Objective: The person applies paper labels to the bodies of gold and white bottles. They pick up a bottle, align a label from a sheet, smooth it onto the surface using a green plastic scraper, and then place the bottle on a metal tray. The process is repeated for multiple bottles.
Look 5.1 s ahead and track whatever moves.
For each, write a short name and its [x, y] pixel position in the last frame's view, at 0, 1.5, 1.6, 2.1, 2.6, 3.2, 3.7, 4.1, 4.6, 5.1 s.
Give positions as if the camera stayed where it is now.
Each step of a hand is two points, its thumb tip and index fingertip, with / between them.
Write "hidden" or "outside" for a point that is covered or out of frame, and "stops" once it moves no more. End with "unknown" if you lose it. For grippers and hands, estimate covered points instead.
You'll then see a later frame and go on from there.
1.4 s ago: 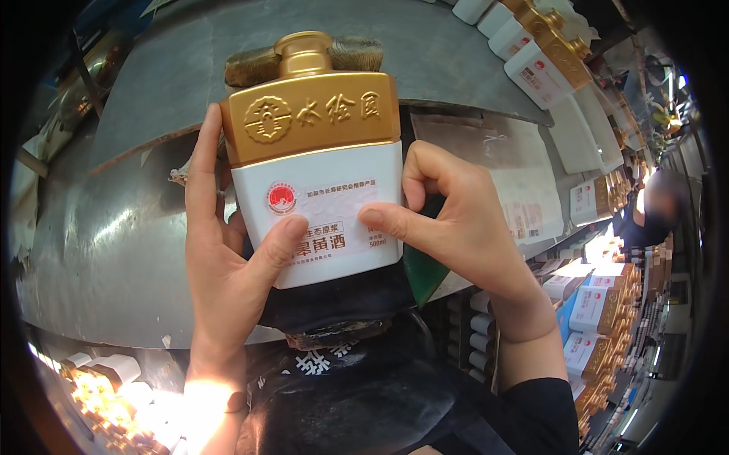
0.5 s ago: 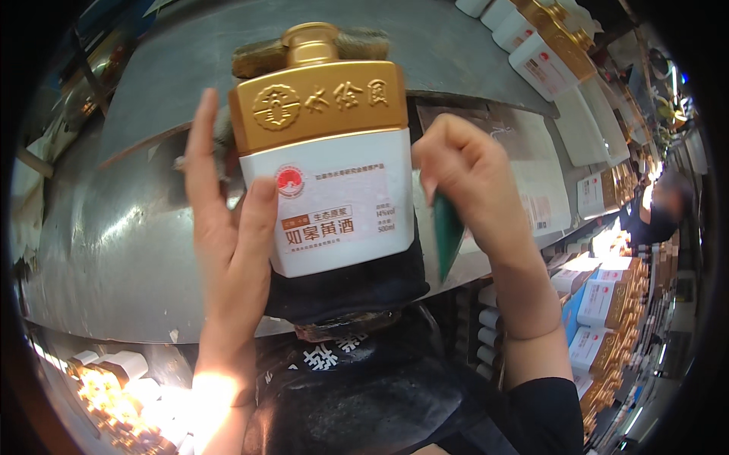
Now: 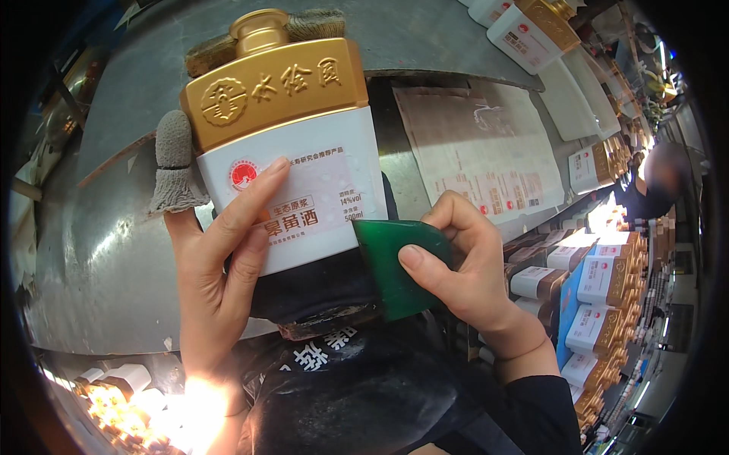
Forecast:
gold and white bottle: [285, 150] [252, 154] [252, 154] [291, 148] [265, 156] [221, 203] [247, 181] [283, 148] [267, 129] [267, 129]
green plastic scraper: [399, 264] [197, 149] [267, 346] [336, 319] [514, 194] [484, 146] [473, 130] [510, 208] [510, 286] [465, 105]
small narrow label strip: hidden hidden hidden hidden hidden hidden hidden [456, 154] [356, 174] [284, 52]
left hand: [258, 227]/[273, 176] [208, 234]/[184, 165] [174, 229]/[176, 161] [168, 222]/[176, 167] [161, 220]/[160, 173] [135, 216]/[128, 187] [143, 211]/[140, 175] [174, 203]/[182, 151] [226, 186]/[311, 198] [254, 124]/[273, 53]
right hand: [403, 254]/[422, 243] [289, 155]/[262, 131] [314, 300]/[299, 297] [386, 319]/[395, 315] [518, 159]/[504, 178] [469, 111]/[457, 103] [451, 101]/[450, 89] [462, 156]/[469, 155] [377, 151]/[391, 152] outside/[278, 6]

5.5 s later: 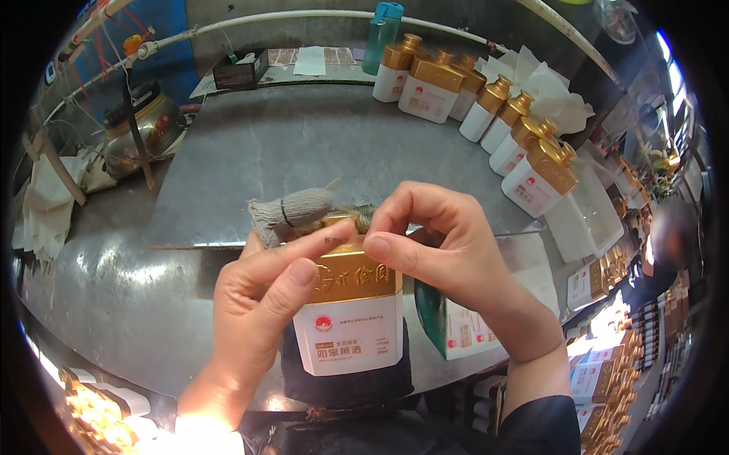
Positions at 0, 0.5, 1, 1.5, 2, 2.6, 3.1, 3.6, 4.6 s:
gold and white bottle: [347, 298] [344, 300] [344, 298] [359, 294] [342, 301] [459, 255] [489, 109] [479, 110] [457, 112]
gold and white bottle: hidden hidden hidden hidden hidden hidden hidden outside [211, 402]
green plastic scraper: [431, 313] [423, 297] [429, 286] [473, 302] [464, 279] [578, 270] [523, 118] [519, 153] [493, 258]
left hand: [312, 268]/[339, 230] [334, 240]/[329, 219] [336, 246]/[328, 217] [339, 260]/[337, 230] [294, 241]/[303, 229] [208, 320]/[245, 287] [168, 377]/[173, 367] outside [166, 433]/[176, 393]
right hand: [372, 245]/[373, 244] [365, 239]/[377, 241] [373, 232]/[383, 228] [435, 245]/[442, 248] [424, 217]/[420, 216] [494, 164]/[490, 197] [478, 79]/[489, 88] unknown

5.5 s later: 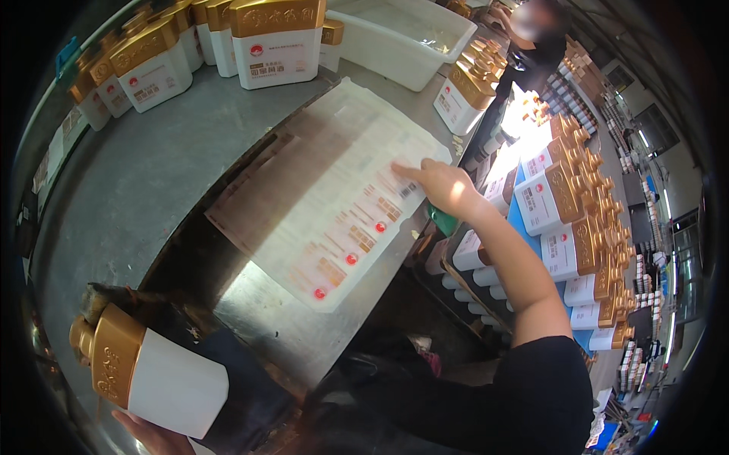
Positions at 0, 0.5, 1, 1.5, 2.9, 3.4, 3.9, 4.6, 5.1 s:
gold and white bottle: [154, 373] [165, 392] [130, 411] [128, 431] [130, 419] [132, 422] [134, 408] [155, 396] [151, 375]
green plastic scraper: [442, 218] [426, 139] [350, 201] outside [167, 418] [90, 389] [243, 438] [417, 241] [406, 194]
back label with barcode: [400, 182] [394, 136] [319, 162] [168, 418] [155, 429] [151, 437] [151, 437] hidden hidden
front label with red logo: [377, 212] [377, 212] [377, 212] [377, 212] [377, 212] [377, 212] [377, 212] [369, 214] [360, 166]
left hand: [111, 404]/[125, 372] [129, 418]/[139, 392] [203, 427]/[182, 407] [185, 444]/[159, 426] [213, 432]/[123, 407] outside/[126, 419] [148, 452]/[131, 410] [202, 422]/[153, 415] [159, 446]/[127, 420]
right hand: [421, 178]/[409, 167] [396, 126]/[416, 125] [309, 153]/[321, 150] [158, 433]/[173, 428] [99, 385]/[93, 332] [124, 413]/[110, 400] [270, 452]/outside [372, 208]/[364, 210] [385, 159]/[352, 150]

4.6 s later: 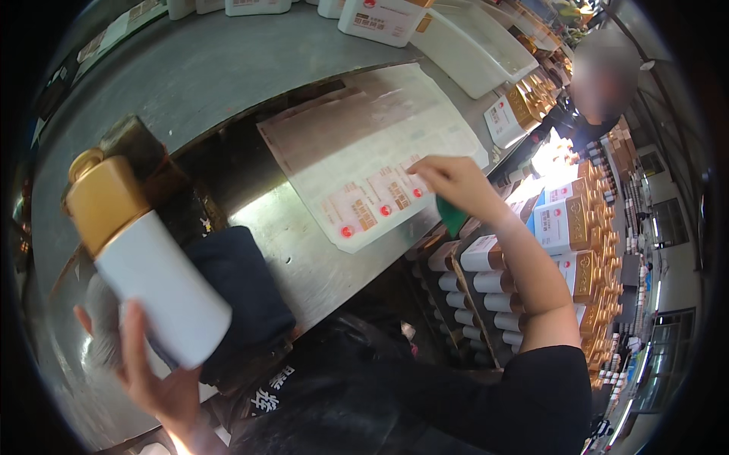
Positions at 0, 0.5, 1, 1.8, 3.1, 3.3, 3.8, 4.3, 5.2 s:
gold and white bottle: [148, 262] [164, 225] [141, 271] [156, 235] [125, 260] [144, 246] [144, 249] [140, 252] [128, 270]
green plastic scraper: [451, 215] [445, 179] [443, 157] [463, 124] [257, 301] [247, 297] [255, 294] [274, 302] [264, 325]
front label with red logo: [412, 180] [410, 141] [407, 127] [440, 111] [171, 283] [171, 279] [178, 284] [175, 281] [164, 276]
left hand: [173, 335]/[124, 300] [117, 338]/[88, 298] [76, 323]/[56, 317] [147, 373]/[68, 302] [173, 325]/[130, 274] [161, 307]/[136, 255] [163, 307]/[122, 252] [157, 313]/[127, 264] [147, 315]/[127, 265]
right hand: [421, 171]/[412, 173] [435, 142]/[408, 125] [420, 129]/[402, 122] [448, 104]/[459, 110] [192, 246]/[206, 215] [189, 257]/[184, 160] [191, 263]/[189, 160] [207, 276]/[192, 169] [259, 308]/[279, 299]

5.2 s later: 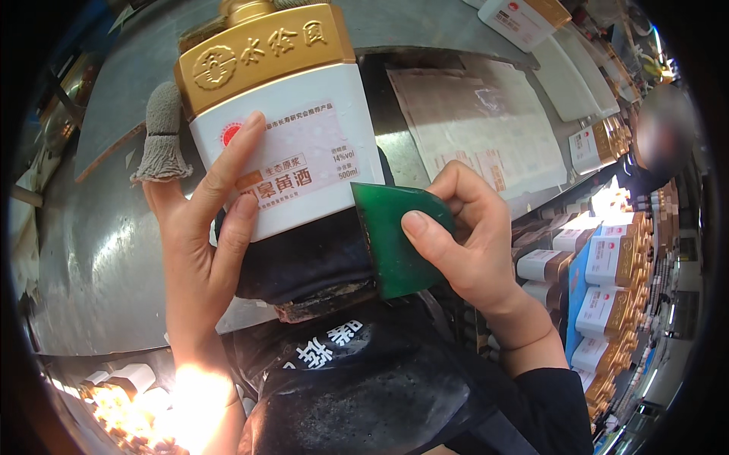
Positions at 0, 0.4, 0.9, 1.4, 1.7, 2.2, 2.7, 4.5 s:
gold and white bottle: [279, 114] [281, 116] [279, 116] [280, 114] [281, 113] [271, 115] [259, 117] [214, 165]
green plastic scraper: [399, 239] [395, 233] [393, 232] [394, 230] [395, 228] [465, 112] [183, 43] [533, 218]
left hand: [242, 197]/[241, 131] [245, 198]/[265, 136] [244, 200]/[265, 137] [245, 201]/[264, 139] [246, 201]/[267, 140] [279, 212]/[179, 119] [242, 213]/[176, 134] [152, 186]/[146, 165]
right hand: [406, 217]/[425, 216] [400, 213]/[417, 210] [398, 213]/[416, 208] [397, 212]/[417, 208] [396, 209]/[418, 207] [475, 85]/[454, 42] [232, 78]/[205, 48] [539, 182]/[535, 169]

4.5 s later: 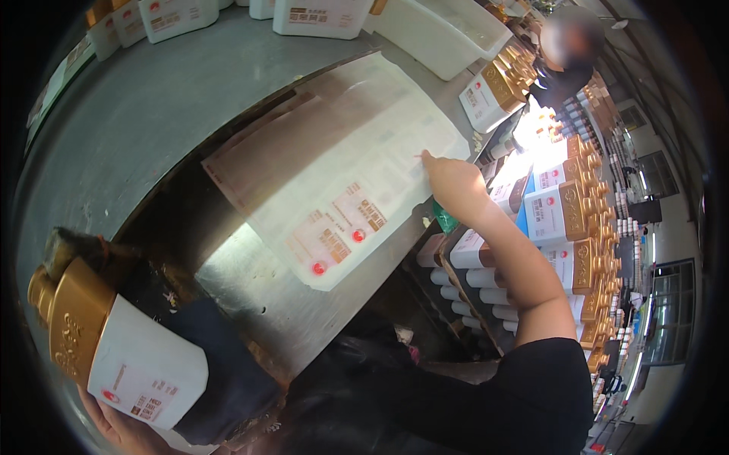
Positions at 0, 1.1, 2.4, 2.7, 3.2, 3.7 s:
gold and white bottle: [123, 341] [123, 331] [98, 360] [97, 357] [107, 354] [113, 358]
green plastic scraper: [443, 216] [455, 253] [96, 283] [105, 259] [116, 275] [114, 280]
small narrow label strip: [419, 157] [409, 211] [60, 292] hidden hidden hidden
left hand: [100, 390]/[86, 371] [79, 397]/[64, 363] [63, 310]/[53, 287] [51, 314]/[37, 274] [73, 328]/[58, 280] [51, 349]/[44, 315]
right hand: [436, 173]/[426, 159] [415, 209]/[426, 200] [53, 278]/[58, 242] [56, 237]/[51, 214] [45, 221]/[51, 206] [35, 277]/[49, 253]

